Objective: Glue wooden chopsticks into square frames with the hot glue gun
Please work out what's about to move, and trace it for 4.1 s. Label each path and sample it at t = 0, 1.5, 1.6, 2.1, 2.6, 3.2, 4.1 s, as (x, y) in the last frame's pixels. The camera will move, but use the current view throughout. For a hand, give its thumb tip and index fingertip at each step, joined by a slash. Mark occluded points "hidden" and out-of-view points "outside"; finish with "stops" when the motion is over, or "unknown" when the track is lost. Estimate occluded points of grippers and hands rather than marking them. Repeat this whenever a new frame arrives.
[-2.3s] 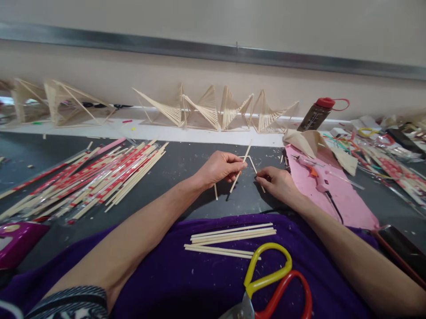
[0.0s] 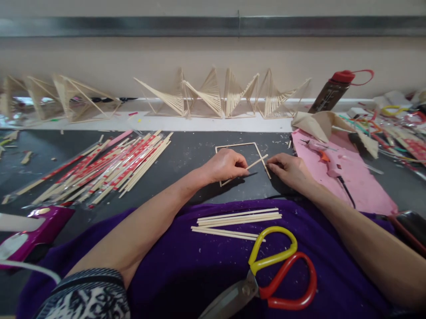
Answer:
single wooden chopstick: (245, 169) (243, 177) stops
right hand: (271, 166)/(267, 166) (270, 176)/(272, 175) (271, 176)/(273, 175) (273, 176)/(273, 177) (274, 177)/(272, 175) (273, 176)/(271, 175) (272, 174)/(269, 178)

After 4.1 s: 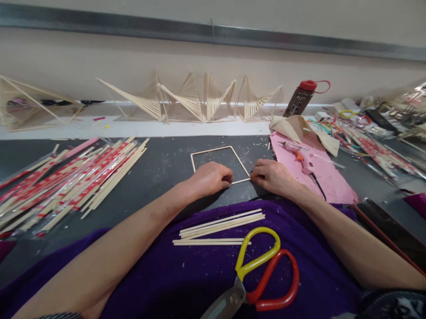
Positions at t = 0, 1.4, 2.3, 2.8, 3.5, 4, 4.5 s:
left hand: (227, 185)/(229, 185) (199, 198)/(203, 194) (200, 196)/(204, 197) stops
right hand: (254, 177)/(251, 181) (214, 191)/(210, 193) (214, 191)/(212, 193) stops

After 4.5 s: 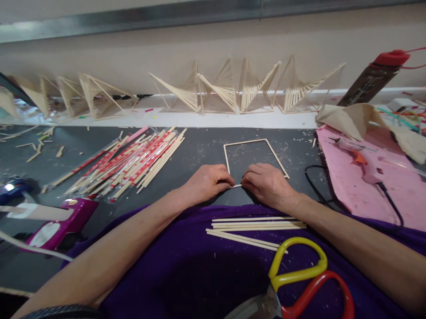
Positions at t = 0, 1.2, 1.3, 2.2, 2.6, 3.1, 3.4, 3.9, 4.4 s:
left hand: (232, 186)/(235, 187) (229, 181)/(235, 181) (229, 181)/(234, 181) (265, 177)/(261, 176) stops
right hand: (246, 183)/(246, 186) (250, 182)/(247, 183) (254, 180)/(249, 181) (296, 178)/(291, 177) (294, 177)/(291, 176) (293, 178)/(290, 178) (317, 166)/(309, 167) (363, 160)/(376, 171) unknown

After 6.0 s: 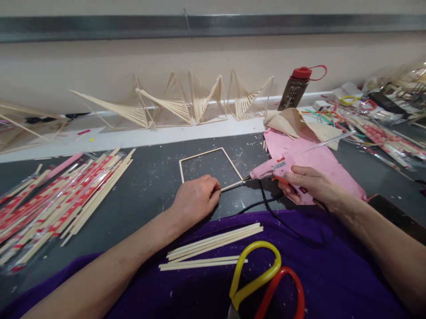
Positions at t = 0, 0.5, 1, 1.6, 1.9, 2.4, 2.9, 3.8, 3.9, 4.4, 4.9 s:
right hand: (284, 177)/(281, 181) (283, 176)/(285, 185) (282, 177)/(283, 185) (283, 177)/(284, 186) (282, 177)/(282, 186) (282, 178)/(291, 191) (281, 178)/(293, 191) (281, 178)/(290, 192) stops

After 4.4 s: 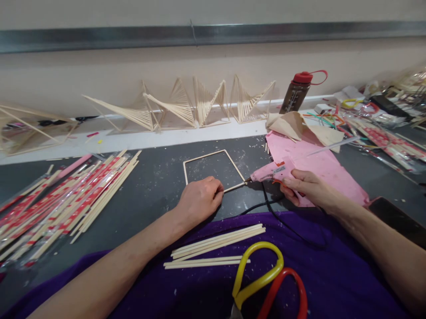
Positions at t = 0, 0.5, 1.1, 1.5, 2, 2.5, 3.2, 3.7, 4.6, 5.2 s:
pink hot glue gun: (281, 170) (282, 172) (324, 142) (314, 154) (307, 163) stops
right hand: (283, 180)/(291, 193) (285, 181)/(291, 192) (323, 150)/(315, 153) (312, 156)/(313, 162) (278, 171)/(272, 171) (251, 183)/(247, 182) (250, 183)/(249, 185) (249, 184)/(251, 187) stops

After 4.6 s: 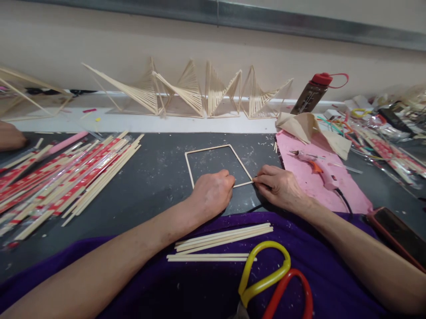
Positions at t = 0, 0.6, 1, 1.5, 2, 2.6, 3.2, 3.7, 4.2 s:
pink hot glue gun: (319, 166) (319, 166) (319, 166) (319, 166) (319, 166) (319, 166) (319, 166) (316, 164) (343, 142)
left hand: (232, 186)/(227, 191) (231, 186)/(228, 190) (231, 185)/(228, 191) (231, 185)/(227, 192) (232, 186)/(227, 191) (202, 172)/(205, 173) (183, 190)/(194, 185) (187, 187)/(194, 180) (183, 184)/(189, 183)
right hand: (258, 184)/(254, 187) (258, 183)/(256, 186) (258, 183)/(256, 187) (257, 183)/(256, 188) (258, 182)/(255, 187) (266, 180)/(260, 179) (274, 184)/(268, 183) (326, 169)/(328, 172) (339, 163)/(341, 160)

